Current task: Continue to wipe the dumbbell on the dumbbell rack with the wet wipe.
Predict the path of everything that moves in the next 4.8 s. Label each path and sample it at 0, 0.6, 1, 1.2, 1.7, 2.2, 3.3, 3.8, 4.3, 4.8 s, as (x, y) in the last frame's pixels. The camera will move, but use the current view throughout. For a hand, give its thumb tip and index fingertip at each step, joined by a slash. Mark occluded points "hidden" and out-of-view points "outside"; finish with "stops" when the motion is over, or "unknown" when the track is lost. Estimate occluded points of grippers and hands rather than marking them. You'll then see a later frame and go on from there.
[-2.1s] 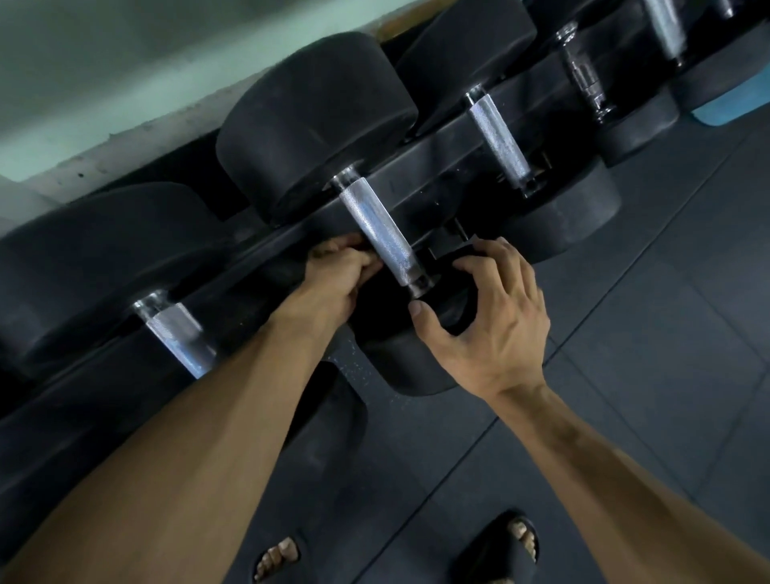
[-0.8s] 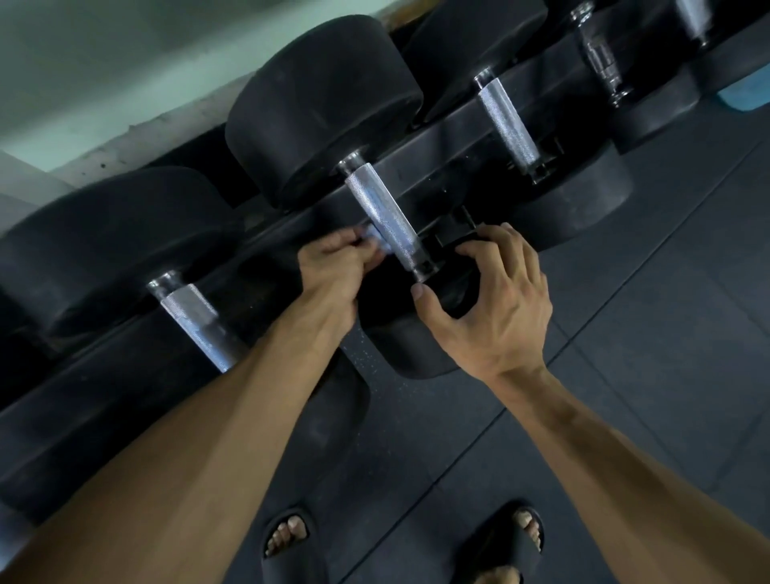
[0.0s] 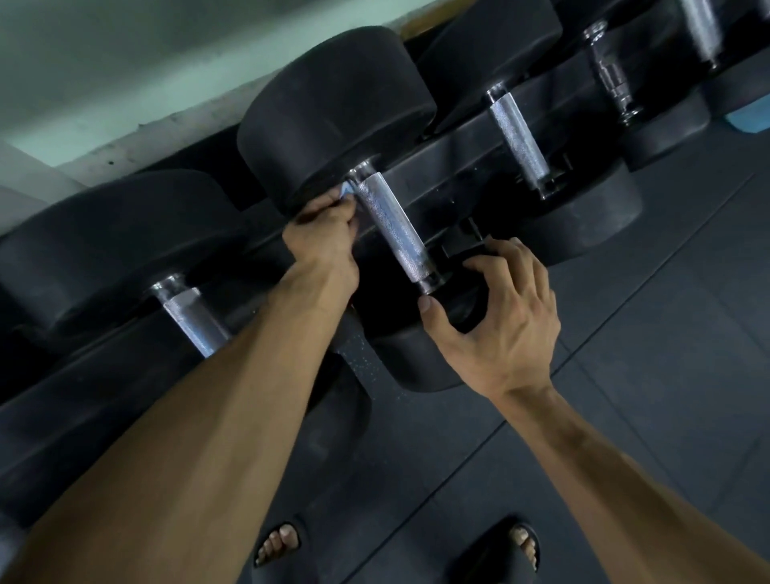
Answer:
small crumpled bluish wet wipe: (346, 190) (386, 249) (390, 254) (389, 250) (406, 269) (368, 215) (396, 247) (362, 180) (417, 270) (396, 239)
left hand: (359, 209)/(353, 194) (387, 252)/(387, 240) (384, 265)/(384, 248) (384, 261)/(384, 246) (401, 282)/(407, 270) (372, 224)/(369, 212) (396, 254)/(402, 243) (366, 181)/(364, 166) (406, 276)/(421, 260) (393, 239)/(403, 226)
right hand: (426, 293)/(466, 267) (426, 292)/(465, 264) (424, 292)/(467, 258) (425, 292)/(468, 259) (425, 293)/(467, 260) (426, 294)/(470, 254) (435, 279)/(484, 212) (445, 278)/(473, 230) (446, 279)/(472, 233) (448, 277)/(467, 236)

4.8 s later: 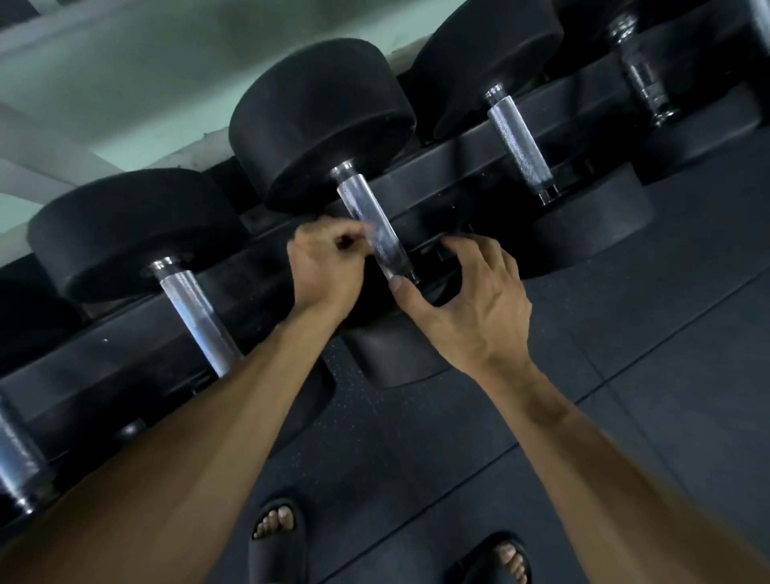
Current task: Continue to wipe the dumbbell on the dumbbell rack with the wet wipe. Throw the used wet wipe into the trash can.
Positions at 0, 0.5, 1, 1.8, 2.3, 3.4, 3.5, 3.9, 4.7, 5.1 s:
small crumpled bluish wet wipe: (372, 238) (366, 200) (364, 208) (398, 216) (396, 214) (558, 304) (608, 297) outside outside outside
left hand: (370, 239)/(378, 226) (355, 207)/(366, 198) (344, 205)/(364, 196) (368, 222)/(388, 221) (366, 217)/(381, 212) outside outside outside outside outside
right hand: (396, 275)/(439, 239) (397, 275)/(438, 240) (396, 273)/(444, 234) (400, 281)/(471, 232) (401, 279)/(467, 234) outside outside outside outside outside

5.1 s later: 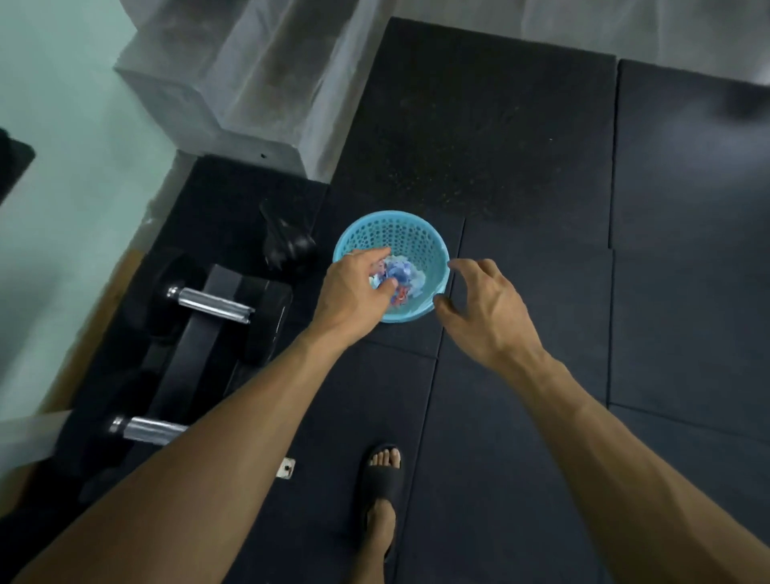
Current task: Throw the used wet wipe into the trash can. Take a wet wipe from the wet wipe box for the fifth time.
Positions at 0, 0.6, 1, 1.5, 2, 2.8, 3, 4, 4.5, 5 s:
left hand: (393, 280)/(386, 246) (553, 385)/(534, 349) outside unknown
right hand: (435, 294)/(450, 259) (597, 345)/(621, 312) outside unknown

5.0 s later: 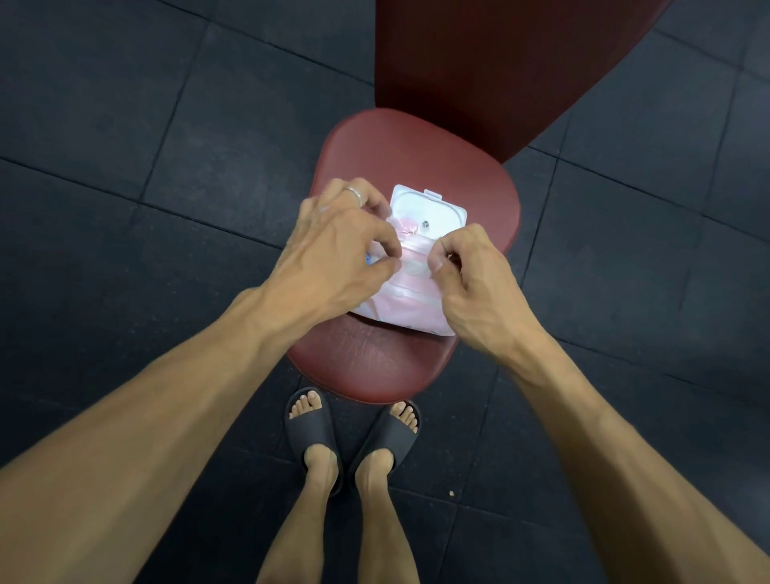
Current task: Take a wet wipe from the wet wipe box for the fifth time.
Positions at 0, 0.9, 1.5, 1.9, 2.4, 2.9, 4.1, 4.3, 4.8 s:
white wet wipe: hidden (422, 245) (433, 236) (434, 215) (449, 179) (208, 247) outside outside outside
left hand: (400, 254)/(399, 255) (404, 252)/(412, 245) (408, 225)/(398, 244) (411, 210)/(411, 233) (401, 158)/(404, 185) (128, 218)/(170, 233) unknown
right hand: (440, 256)/(432, 267) (436, 232)/(429, 240) (455, 221)/(442, 223) (449, 194)/(468, 203) (487, 145)/(494, 138) (250, 155)/(262, 91) outside outside outside

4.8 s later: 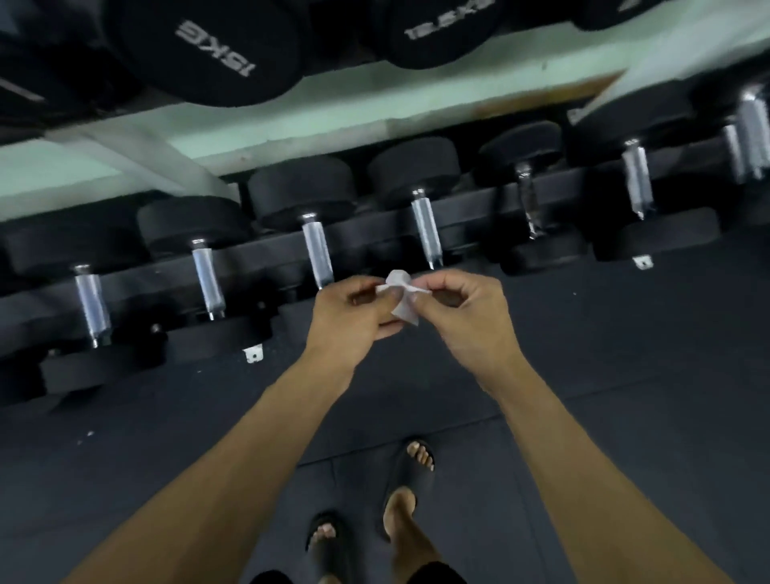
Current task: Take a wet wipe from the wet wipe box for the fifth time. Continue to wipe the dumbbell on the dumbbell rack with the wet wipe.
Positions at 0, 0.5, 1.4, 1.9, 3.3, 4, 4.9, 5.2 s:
white wet wipe: (402, 296) (243, 302) (219, 257) (217, 261) (216, 283) (216, 253) (223, 280) (226, 287)
left hand: (400, 293)/(397, 288) (240, 309)/(251, 300) (207, 310)/(203, 312) (206, 312)/(201, 309) (203, 312)/(203, 315) stops
right hand: (409, 293)/(409, 286) (244, 310)/(241, 289) (219, 254)/(216, 245) (213, 258)/(211, 255) (218, 289)/(215, 280) (219, 254)/(211, 250) (227, 289)/(218, 278) (230, 297)/(219, 280)

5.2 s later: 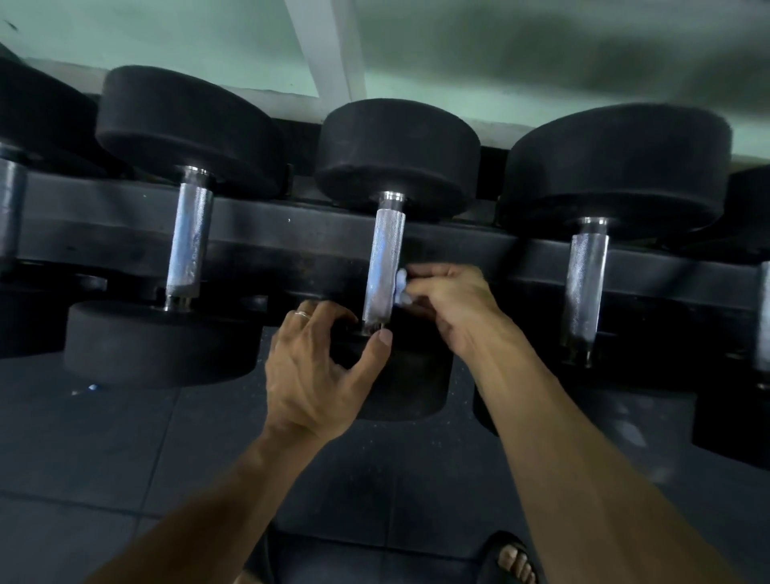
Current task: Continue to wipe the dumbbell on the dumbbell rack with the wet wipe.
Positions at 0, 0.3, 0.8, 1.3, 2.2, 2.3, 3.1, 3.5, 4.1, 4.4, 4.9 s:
white wet wipe: (402, 287) (401, 285) (405, 281) (360, 263) (382, 304) (376, 277) (402, 248) (410, 320) (338, 308) (326, 260) (373, 238)
left hand: (382, 327)/(355, 325) (382, 327)/(355, 325) (383, 327)/(357, 327) (382, 328)/(355, 326) (382, 328)/(357, 329) (381, 329)/(356, 327) (381, 327)/(357, 328) (383, 324)/(356, 248) (339, 313)/(335, 288) (323, 265)/(327, 249) (373, 258)/(378, 245)
right hand: (400, 303)/(397, 272) (398, 304)/(394, 275) (407, 291)/(397, 267) (423, 232)/(381, 254) (425, 230)/(378, 295) (431, 221)/(379, 280) (405, 250)/(394, 239) (424, 322)/(399, 303) (395, 349)/(358, 311) (362, 320)/(413, 309) (359, 315)/(428, 314)

